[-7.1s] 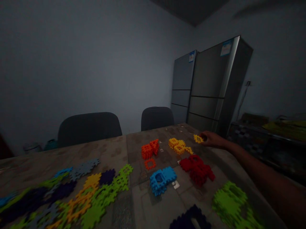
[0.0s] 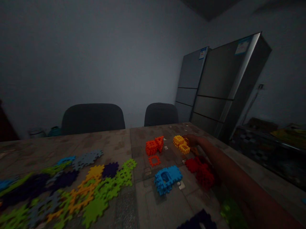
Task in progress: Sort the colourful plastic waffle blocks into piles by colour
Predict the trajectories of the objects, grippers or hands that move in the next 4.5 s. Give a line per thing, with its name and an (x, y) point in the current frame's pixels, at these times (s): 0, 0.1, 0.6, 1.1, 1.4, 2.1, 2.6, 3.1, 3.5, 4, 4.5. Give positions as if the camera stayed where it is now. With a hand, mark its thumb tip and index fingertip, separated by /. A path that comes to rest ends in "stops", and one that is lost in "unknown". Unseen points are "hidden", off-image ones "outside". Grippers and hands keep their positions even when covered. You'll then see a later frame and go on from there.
right hand: (181, 142)/(181, 140) (182, 143)/(181, 141) (182, 134)/(183, 133) (154, 158)/(147, 154) (104, 197)/(96, 183) unknown

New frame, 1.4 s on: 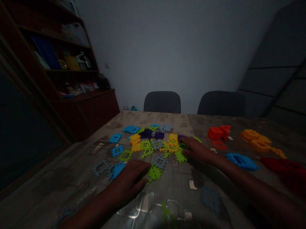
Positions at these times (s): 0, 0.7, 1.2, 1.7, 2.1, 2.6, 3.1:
lime green triangular waffle block: (166, 213) (167, 224) outside outside (151, 228) outside (143, 226)
lime green triangular waffle block: (123, 194) (123, 194) (131, 193) outside outside outside outside
left hand: (146, 179)/(151, 167) (122, 185)/(129, 171) (126, 198)/(138, 185) (142, 215)/(153, 209) (135, 198)/(143, 195) (136, 196)/(142, 196) (128, 220)/(138, 215)
right hand: (184, 151)/(177, 142) outside/(169, 217) outside/(186, 220) outside (163, 228)/outside outside/(142, 226) outside/(152, 219)

